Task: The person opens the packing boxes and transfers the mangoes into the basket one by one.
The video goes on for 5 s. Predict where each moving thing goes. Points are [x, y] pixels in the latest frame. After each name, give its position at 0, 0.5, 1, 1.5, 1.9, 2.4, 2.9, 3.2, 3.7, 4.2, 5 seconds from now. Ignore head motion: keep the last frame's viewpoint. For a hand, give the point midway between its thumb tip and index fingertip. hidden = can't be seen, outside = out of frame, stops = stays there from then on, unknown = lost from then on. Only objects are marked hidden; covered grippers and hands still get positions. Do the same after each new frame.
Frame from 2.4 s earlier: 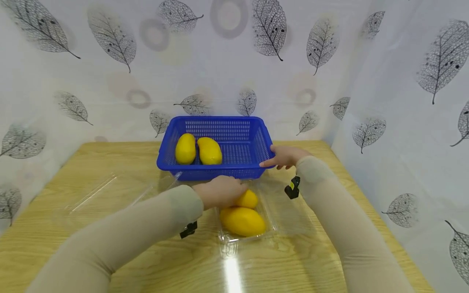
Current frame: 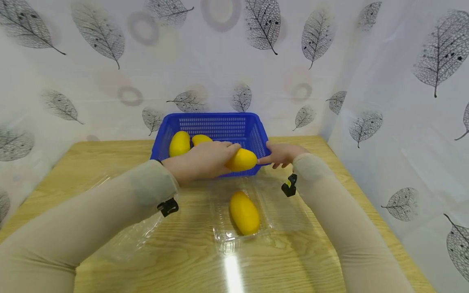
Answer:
small yellow mango: [240, 160] [239, 149] [240, 136] [246, 127] [243, 124] [236, 128] [237, 134] [236, 139] [235, 137] [230, 142] [230, 142]
left hand: [236, 160] [234, 153] [236, 141] [243, 130] [241, 127] [233, 130] [233, 137] [232, 142] [231, 138] [227, 137] [236, 132]

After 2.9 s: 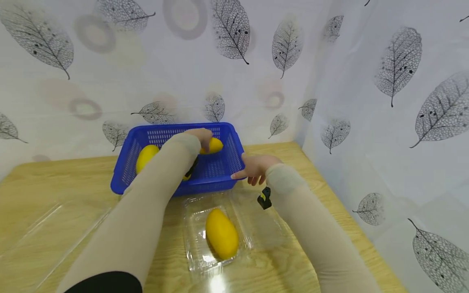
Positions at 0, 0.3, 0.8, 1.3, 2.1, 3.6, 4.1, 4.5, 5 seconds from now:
small yellow mango: [210, 146] [210, 150] [209, 148] [203, 154] stops
left hand: [207, 148] [206, 153] [205, 149] [200, 149] [209, 145] [224, 239] [223, 237] [218, 238] [217, 229]

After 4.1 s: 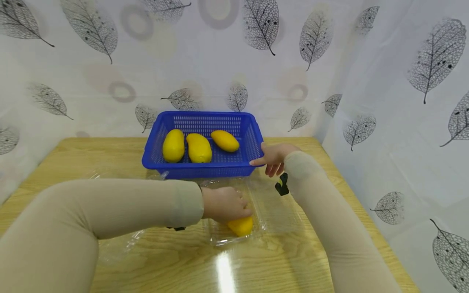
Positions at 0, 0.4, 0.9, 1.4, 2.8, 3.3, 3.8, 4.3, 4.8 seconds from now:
large yellow mango: [237, 217] [236, 217] [237, 209] [242, 191] [233, 144] [231, 141] [229, 140] [230, 146] [231, 151]
left hand: [240, 217] [235, 218] [235, 209] [239, 190] [238, 146] [234, 143] [232, 141] [232, 147] [233, 153]

